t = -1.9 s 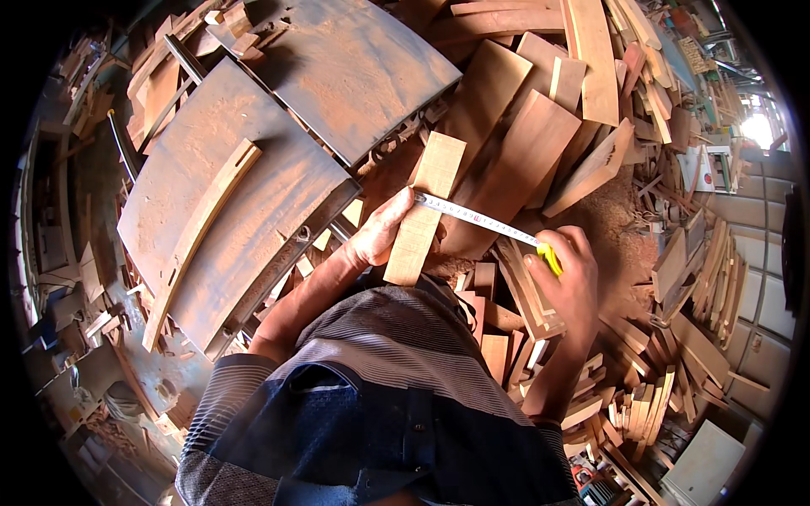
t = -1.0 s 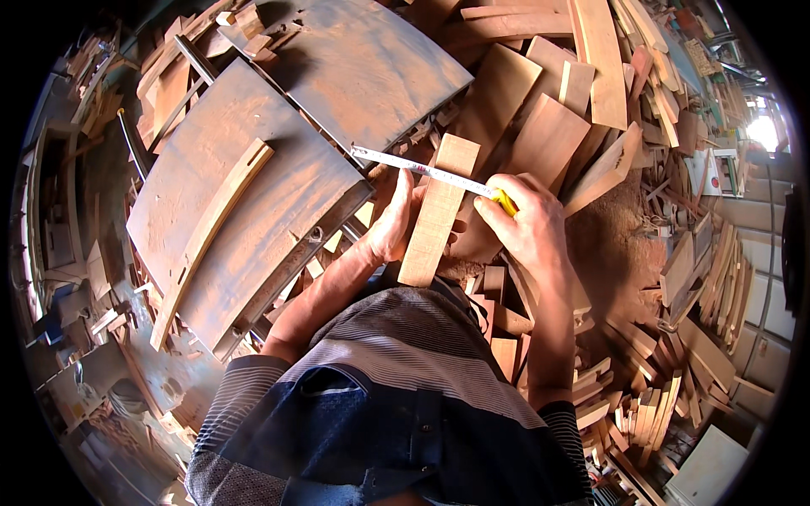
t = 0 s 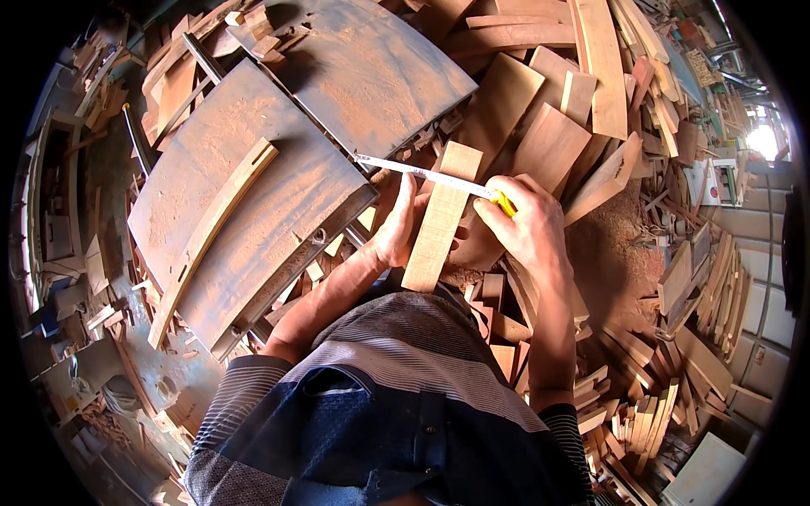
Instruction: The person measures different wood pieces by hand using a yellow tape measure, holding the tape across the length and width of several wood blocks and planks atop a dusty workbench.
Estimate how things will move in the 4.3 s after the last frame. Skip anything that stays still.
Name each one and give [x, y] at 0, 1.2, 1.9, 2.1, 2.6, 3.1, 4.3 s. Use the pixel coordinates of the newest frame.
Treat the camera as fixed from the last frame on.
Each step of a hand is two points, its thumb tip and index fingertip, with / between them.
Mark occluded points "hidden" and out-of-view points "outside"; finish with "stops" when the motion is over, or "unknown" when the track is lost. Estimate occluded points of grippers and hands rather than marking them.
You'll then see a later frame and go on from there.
yellow tape measure: [504, 202] [497, 226] [482, 275] [479, 285] [507, 365] [515, 392] [422, 269]
short wide pale wood block: [442, 218] [423, 208] [483, 226] [501, 253] [533, 348] [546, 379] hidden
left hand: [401, 173]/[459, 195] [400, 174]/[440, 191] [491, 215]/[493, 220] [495, 241]/[492, 242] [476, 273]/[469, 276] [473, 277]/[468, 278] [396, 245]/[393, 232]
right hand: [486, 202]/[495, 189] [496, 205]/[507, 184] [459, 266]/[448, 256] [478, 281]/[476, 270] [524, 347]/[517, 348] [539, 382]/[531, 381] [400, 257]/[400, 233]

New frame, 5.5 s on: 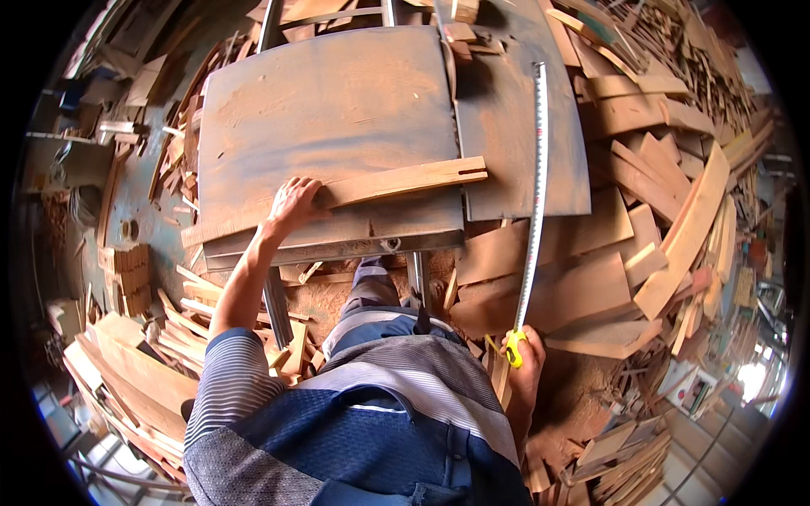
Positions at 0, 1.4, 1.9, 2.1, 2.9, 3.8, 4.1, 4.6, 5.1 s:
yellow tape measure: [514, 348] [503, 347] [514, 353] [511, 354] [492, 351] [494, 350] [497, 343] [488, 348] [490, 335]
long slotted wood plank: [332, 196] [360, 236] [354, 192] [352, 167] [353, 131] [349, 132] [342, 130] [341, 79] [324, 114]
dusty metal sliding saw table: [329, 137] [338, 148] [334, 114] [335, 98] [332, 71] [332, 73] [333, 70] [331, 41] [329, 62]
left hand: [325, 212]/[318, 183] [364, 245]/[351, 219] [360, 204]/[341, 181] [356, 181]/[338, 158] [440, 138]/[422, 116] [423, 143]/[407, 116] [412, 141]/[392, 116] [408, 93]/[389, 72] [410, 125]/[391, 99]
right hand: [521, 341]/[516, 331] [512, 340]/[509, 328] [522, 344]/[518, 336] [518, 346]/[513, 338] [500, 345]/[492, 339] [502, 345]/[491, 342] [505, 333]/[495, 331] [496, 341]/[490, 334] [499, 327]/[494, 320]

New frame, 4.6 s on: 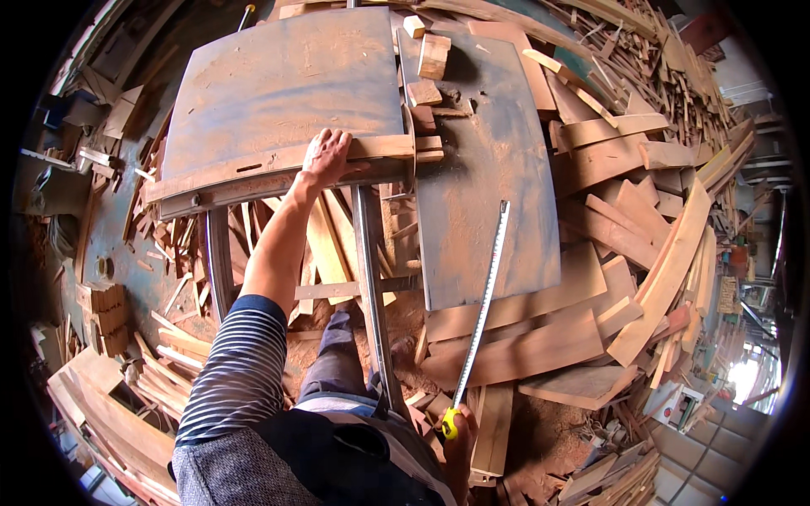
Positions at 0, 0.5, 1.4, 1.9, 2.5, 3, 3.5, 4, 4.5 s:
yellow tape measure: [451, 423] [452, 415] [432, 434] [452, 430] [471, 417] [466, 429] [470, 426] [463, 430] [458, 336]
long slotted wood plank: [291, 158] [276, 200] [312, 297] [313, 303] [164, 273] [342, 256] [352, 261] [376, 261] [394, 265]
dusty metal sliding saw table: [289, 99] [286, 124] [284, 196] stops
left hand: [365, 165]/[345, 141] [366, 204]/[347, 173] [317, 298]/[307, 268] [328, 308]/[326, 272] [68, 203]/[73, 160] [262, 247]/[272, 249] [283, 278]/[270, 264] [290, 287]/[282, 261] [330, 336]/[329, 331]
right hand: [459, 417]/[453, 409] [460, 408]/[455, 400] [440, 428]/[438, 419] [461, 425]/[459, 413] [484, 412]/[480, 399] [482, 423]/[475, 412] [485, 419]/[480, 406] [470, 421]/[467, 410] [446, 344]/[450, 327]

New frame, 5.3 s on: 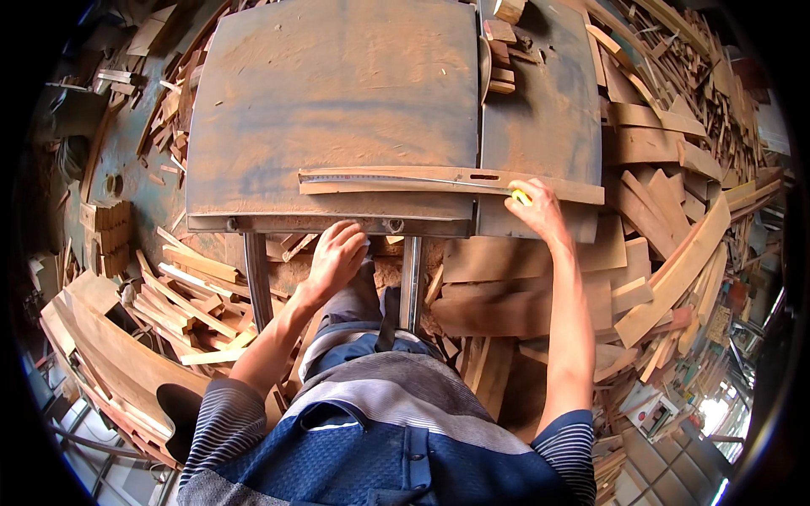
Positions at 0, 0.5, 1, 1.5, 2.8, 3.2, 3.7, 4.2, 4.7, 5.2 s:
yellow tape measure: [520, 196] [520, 336] [506, 374] [503, 360] [545, 298] [548, 294] [550, 290] [553, 287] [518, 362] [477, 429]
long slotted wood plank: [453, 181] [459, 178] [505, 204] [502, 205] [526, 97] [556, 106] [554, 123] [550, 247] [508, 386] [503, 431]
short narrow wood block: hidden hidden hidden hidden [433, 74] [424, 151] [420, 214] [420, 208] [454, 224] [488, 299]
dusty metal sliding saw table: [337, 111] [337, 111] [337, 111] [344, 105] [353, 17] [357, 57] [354, 90] [370, 106] stops
left hand: [364, 248]/[364, 238] [355, 192]/[353, 165] [416, 211]/[413, 188] [430, 218]/[420, 186] [436, 89]/[423, 62] [433, 168]/[421, 137] [430, 234]/[420, 202] [426, 229]/[415, 191] [449, 251]/[449, 221] [491, 308]/[489, 292]
right hand: [511, 203]/[513, 187] [525, 328]/[523, 317] [517, 368]/[516, 357] [513, 353]/[512, 342] [563, 286]/[565, 269] [566, 156]/[576, 134] [571, 135]/[570, 121] [539, 284]/[555, 277] [487, 389]/[494, 381] [492, 428]/[495, 418]

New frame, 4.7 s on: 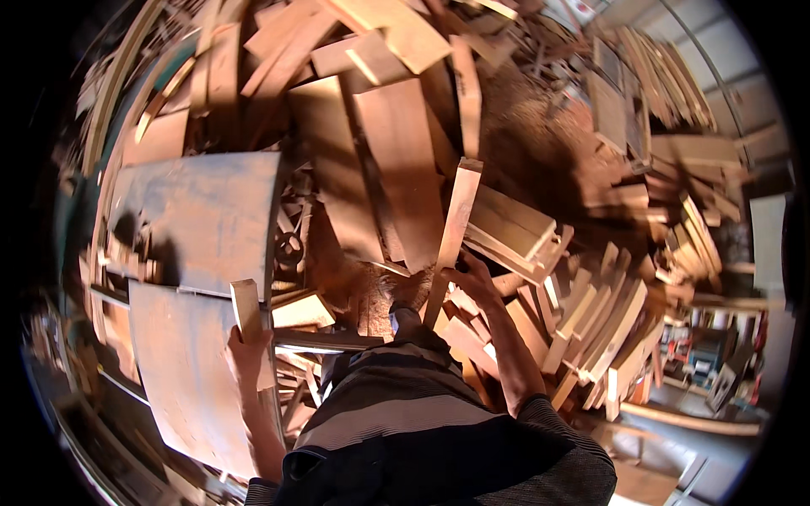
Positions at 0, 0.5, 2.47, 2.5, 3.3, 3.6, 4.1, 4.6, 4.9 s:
yellow tape measure: [403, 242] [491, 292] [484, 318] [479, 311] [301, 316] [344, 301] [371, 304] [336, 322] [329, 330]
long slotted wood plank: [453, 238] [508, 253] [509, 284] [503, 270] [231, 304] [245, 365] [228, 335] [233, 345] [233, 345]
short narrow wood block: [251, 326] [316, 292] hidden hidden hidden hidden hidden hidden hidden
left hand: [270, 332]/[252, 326] [320, 293]/[316, 284] [433, 312]/[429, 280] [432, 313]/[427, 279] [294, 389]/[286, 361] [268, 408]/[280, 385] [247, 383]/[229, 374] [276, 360]/[261, 356] [272, 349]/[258, 348]
right hand: [445, 271]/[447, 253] [490, 277]/[486, 262] [490, 302]/[487, 289] [485, 295]/[481, 281] [277, 320]/[267, 308] [319, 301]/[311, 289] [352, 288]/[349, 293] [313, 305]/[314, 315] [308, 322]/[311, 326]

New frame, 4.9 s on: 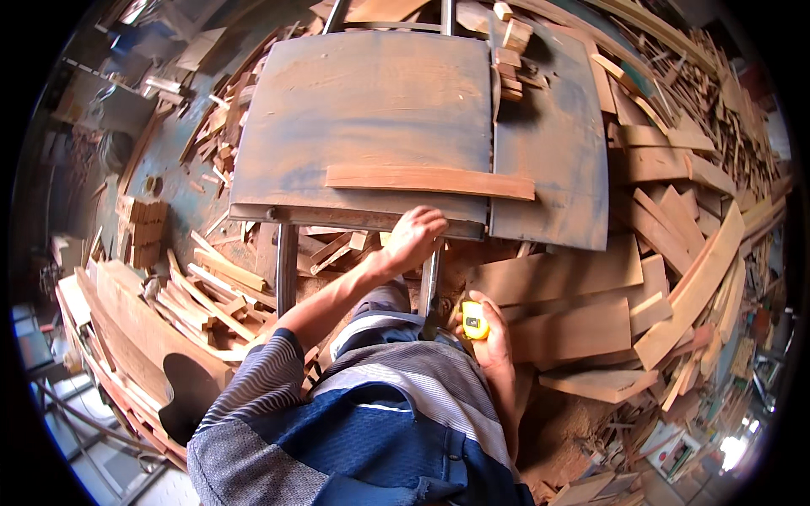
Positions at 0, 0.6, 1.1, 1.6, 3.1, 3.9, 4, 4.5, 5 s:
yellow tape measure: [475, 319] [488, 344] [487, 345] [488, 343] [480, 343] [482, 345] [482, 342] [484, 346] [478, 324]
long slotted wood plank: [430, 181] [432, 182] [429, 181] [428, 179] [452, 201] [468, 209] stops
left hand: [440, 241]/[442, 225] [406, 178]/[397, 183] [399, 169]/[396, 194] [401, 171]/[398, 198] [424, 219]/[418, 216] [423, 215]/[426, 193] [425, 217]/[427, 193] [382, 213]/[375, 194] [466, 222]/[467, 204]
right hand: [487, 303]/[473, 294] [502, 328]/[491, 321] [506, 331]/[492, 323] [505, 330]/[491, 322] [497, 328]/[485, 323] [495, 329]/[485, 324] [496, 327]/[486, 322] [495, 329]/[488, 325] [483, 307]/[480, 304]

